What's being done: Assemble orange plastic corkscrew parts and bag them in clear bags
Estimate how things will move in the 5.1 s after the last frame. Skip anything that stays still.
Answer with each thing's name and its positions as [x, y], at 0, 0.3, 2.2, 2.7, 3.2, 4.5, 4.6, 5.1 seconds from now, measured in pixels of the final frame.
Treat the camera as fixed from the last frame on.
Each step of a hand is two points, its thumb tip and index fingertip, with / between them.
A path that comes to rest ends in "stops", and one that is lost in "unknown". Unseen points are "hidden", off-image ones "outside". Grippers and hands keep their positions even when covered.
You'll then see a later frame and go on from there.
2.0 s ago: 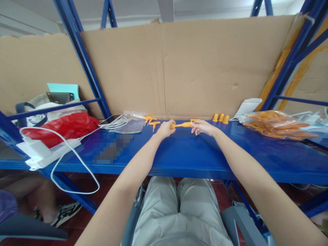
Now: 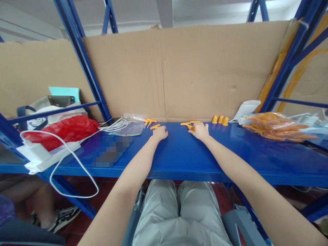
orange T-handle corkscrew: [156, 127] [174, 131] [173, 132] [176, 134] [176, 130] [171, 127] stops
orange plastic cap: [225, 121] [225, 121] [225, 121] [225, 121] [224, 121] [191, 125] stops
left hand: [167, 132]/[166, 130] [175, 132]/[179, 129] [170, 133]/[173, 131] [173, 138]/[174, 136] [175, 134]/[175, 129] [168, 131]/[171, 126] stops

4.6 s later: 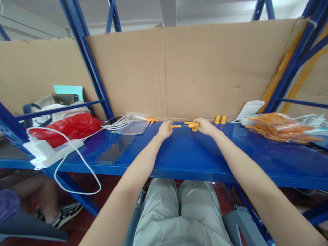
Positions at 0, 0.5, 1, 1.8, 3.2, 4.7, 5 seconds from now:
orange T-handle corkscrew: [174, 126] [175, 126] [175, 126] [176, 126] [176, 126] [195, 113] [204, 121]
orange plastic cap: [194, 125] [191, 126] [189, 124] [190, 125] [188, 125] [206, 114] [209, 123]
left hand: [170, 130]/[173, 125] [172, 130]/[175, 125] [173, 130]/[176, 125] [174, 130]/[176, 125] [174, 130]/[175, 125] [164, 128]/[163, 121] [158, 129]/[155, 126]
right hand: [196, 127]/[191, 124] [194, 128]/[189, 124] [189, 127]/[189, 122] [192, 118]/[192, 127] [188, 125]/[190, 126] [202, 116]/[205, 111] [208, 125]/[206, 120]

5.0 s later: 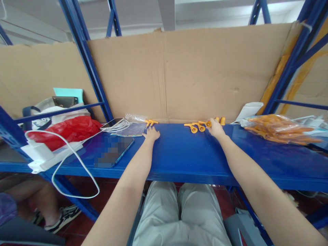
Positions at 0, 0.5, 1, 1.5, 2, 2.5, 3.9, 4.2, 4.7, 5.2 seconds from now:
orange T-handle corkscrew: [190, 125] [190, 125] [190, 125] [190, 125] [188, 124] [185, 124] [179, 125] stops
orange plastic cap: [194, 129] [194, 129] [194, 129] [194, 129] [190, 129] [187, 129] [181, 130] stops
orange corkscrew with cap: [201, 127] [199, 126] [199, 126] [198, 127] [194, 127] [192, 127] [185, 126] stops
orange T-handle corkscrew: [204, 123] [202, 124] [202, 124] [203, 124] [198, 125] [196, 126] [192, 125] [192, 125] [192, 125] hidden
orange plastic cap: [209, 124] [204, 128] [204, 129] [204, 129] [199, 130] [196, 130] [190, 130] stops
orange T-handle corkscrew: [148, 122] [148, 122] [148, 122] [149, 123] [159, 127] [169, 131] [172, 134] [172, 133] stops
orange plastic cap: [217, 120] [217, 120] [217, 120] [217, 120] [217, 120] [217, 120] [217, 120] [216, 117] [206, 104] [192, 127]
left hand: [158, 131]/[155, 127] [158, 130]/[155, 128] [156, 130]/[152, 127] [158, 130]/[156, 129] [172, 132]/[173, 132] [166, 134]/[172, 131] [170, 135]/[171, 135] [170, 135]/[171, 134] [172, 134]/[172, 131] [173, 134]/[173, 130]
right hand: [207, 127]/[206, 122] [206, 129]/[203, 128] [206, 129]/[201, 126] [204, 129]/[201, 126] [200, 131]/[196, 128] [198, 130]/[192, 129] [211, 123]/[213, 122] [211, 121]/[213, 119] [204, 107]/[207, 103] [195, 129]/[191, 127]

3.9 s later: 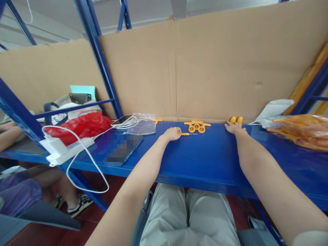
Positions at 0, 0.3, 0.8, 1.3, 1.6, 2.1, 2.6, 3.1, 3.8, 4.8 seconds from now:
orange T-handle corkscrew: [182, 133] [183, 133] [183, 130] [182, 130] [182, 130] [184, 128] stops
orange plastic cap: [233, 120] [233, 116] [223, 101] [206, 128] [209, 127] [202, 128] stops
left hand: [179, 134]/[181, 134] [180, 134]/[181, 133] [182, 134]/[182, 130] [182, 134]/[183, 129] [181, 134]/[182, 129] [184, 132]/[185, 127] stops
right hand: [225, 123]/[227, 121] [226, 120]/[227, 118] [218, 105]/[222, 100] [207, 129]/[203, 127] [208, 129]/[206, 126] [201, 130]/[195, 126] [201, 130]/[199, 121] [200, 122]/[202, 124] [199, 126]/[201, 125] [199, 124]/[200, 130]

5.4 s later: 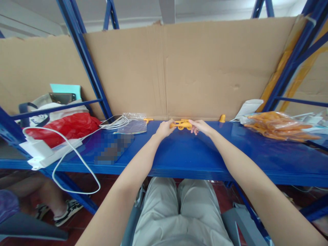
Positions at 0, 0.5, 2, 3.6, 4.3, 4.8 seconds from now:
orange T-handle corkscrew: [174, 125] [175, 125] [178, 115] [199, 122] stops
orange plastic cap: [187, 125] [187, 125] [191, 115] [199, 126] stops
orange T-handle corkscrew: [148, 120] [148, 120] [148, 120] [149, 119] [160, 120] [166, 127]
left hand: [175, 128]/[175, 124] [175, 127]/[175, 124] [175, 127]/[173, 114] [154, 125]/[151, 124] [168, 126]/[168, 126] [173, 129]/[178, 126]
right hand: [186, 119]/[189, 128] [188, 119]/[189, 129] [191, 115]/[193, 112] [195, 130]/[197, 122] stops

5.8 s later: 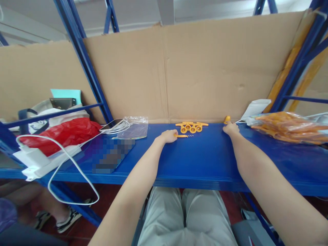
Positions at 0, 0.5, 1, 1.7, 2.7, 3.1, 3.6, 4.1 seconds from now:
orange T-handle corkscrew: [178, 136] [178, 138] [177, 135] [176, 133] [177, 129] stops
orange plastic cap: [227, 120] [227, 119] [211, 108] [200, 129] [193, 128] stops
left hand: [174, 137]/[177, 135] [176, 141]/[177, 138] [180, 138]/[178, 134] [177, 135]/[177, 131] [179, 132]/[178, 128] stops
right hand: [223, 126]/[225, 122] [219, 123]/[222, 120] [208, 112]/[212, 107] [202, 131]/[199, 128] [192, 132]/[192, 125] [191, 123]/[195, 131] [192, 122]/[195, 131] [191, 127]/[195, 131]

